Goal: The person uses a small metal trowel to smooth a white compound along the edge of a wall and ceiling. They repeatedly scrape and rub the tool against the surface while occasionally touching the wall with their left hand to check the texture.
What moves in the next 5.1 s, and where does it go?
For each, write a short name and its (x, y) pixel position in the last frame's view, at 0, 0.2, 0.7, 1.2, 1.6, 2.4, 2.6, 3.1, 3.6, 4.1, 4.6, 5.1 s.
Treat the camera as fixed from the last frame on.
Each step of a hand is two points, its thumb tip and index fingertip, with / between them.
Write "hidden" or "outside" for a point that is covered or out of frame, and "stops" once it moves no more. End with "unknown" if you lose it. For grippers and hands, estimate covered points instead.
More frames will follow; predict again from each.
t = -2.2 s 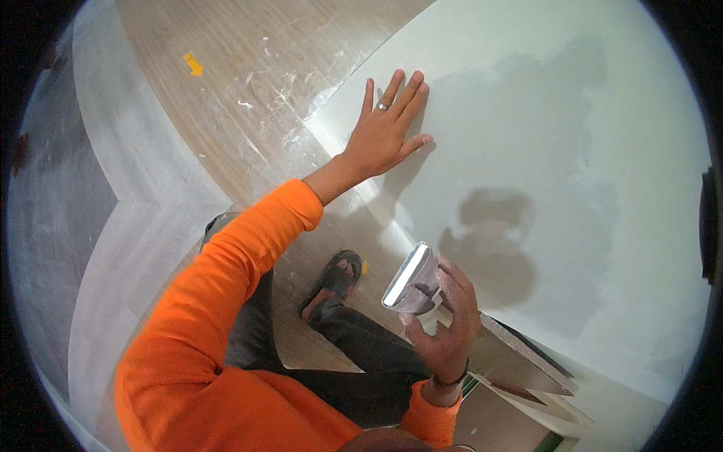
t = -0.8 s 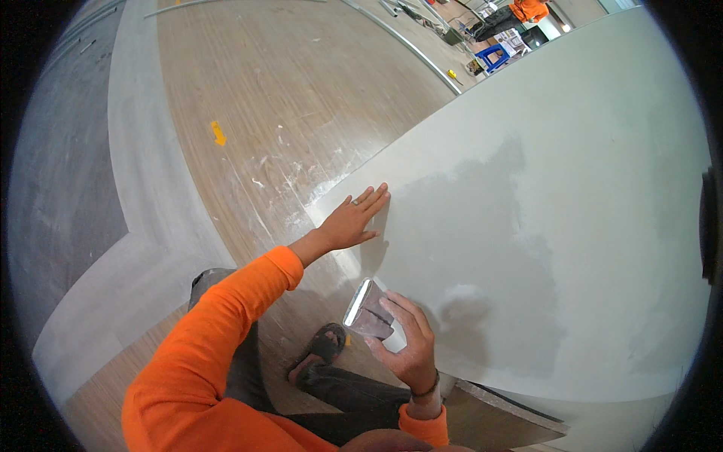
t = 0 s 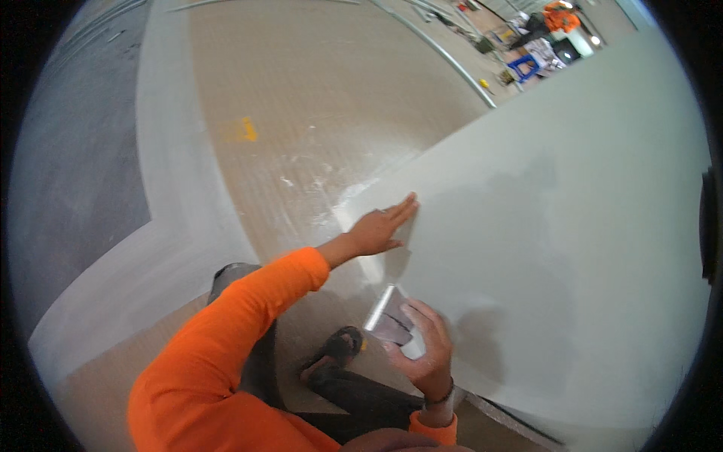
left hand: (400, 244)/(417, 202) (397, 243)/(415, 201) (389, 235)/(403, 193) (380, 230)/(393, 188) (381, 233)/(399, 193) (385, 227)/(400, 186) (387, 225)/(403, 185) (382, 195)/(368, 158) (372, 195)/(364, 170) (379, 193)/(368, 165) (380, 200)/(369, 166) (381, 205)/(369, 169)

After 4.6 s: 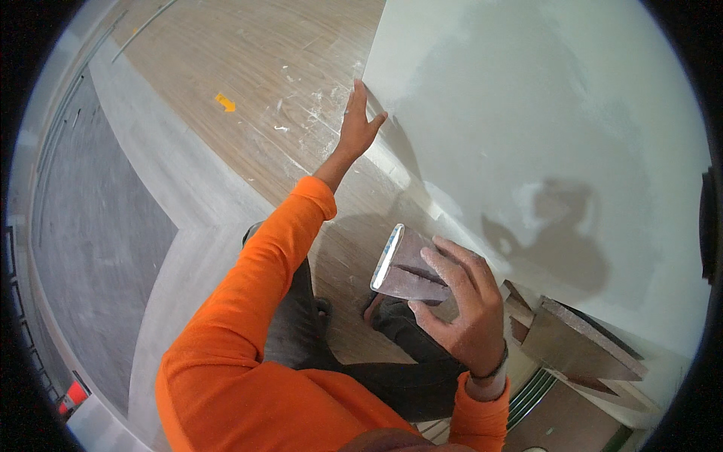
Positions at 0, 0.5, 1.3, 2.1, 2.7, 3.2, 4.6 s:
small block wrapped in gray-brown sandpaper: (409, 267) (412, 266) (443, 245) (442, 249) (442, 245) (440, 248) (420, 248)
left hand: (383, 113)/(357, 82) (388, 119)/(358, 85) (420, 140)/(397, 93) (395, 76)/(373, 60) (379, 92)/(361, 85) (383, 86)/(360, 69) (368, 89)/(354, 75)
right hand: (422, 300)/(430, 252) (424, 299)/(430, 252) (448, 281)/(458, 231) (450, 281)/(459, 232) (443, 278)/(459, 230) (441, 281)/(458, 233) (423, 282)/(436, 234)

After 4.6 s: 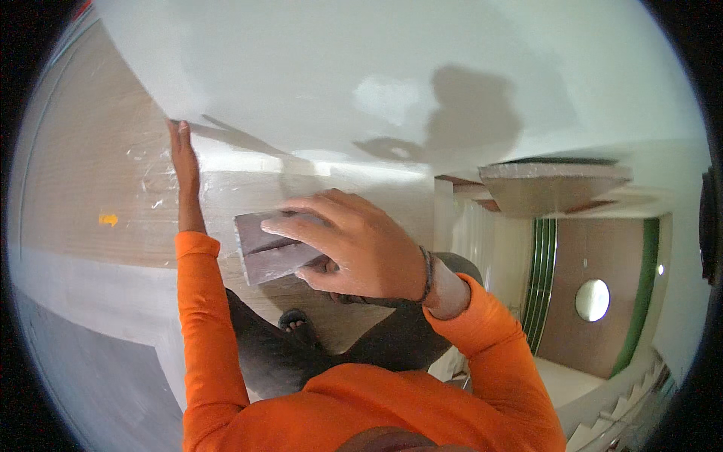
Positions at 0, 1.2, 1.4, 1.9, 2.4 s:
small block wrapped in gray-brown sandpaper: (277, 245) (270, 239) (268, 241) (281, 235) (513, 86)
left hand: (186, 124)/(173, 119) (179, 128)/(170, 119) (182, 126)/(169, 119) (188, 126)/(174, 123) (204, 112)/(162, 107)
right hand: (309, 269)/(278, 224) (297, 259)/(270, 220) (295, 260)/(266, 221) (303, 259)/(276, 214) (468, 112)/(521, 96)

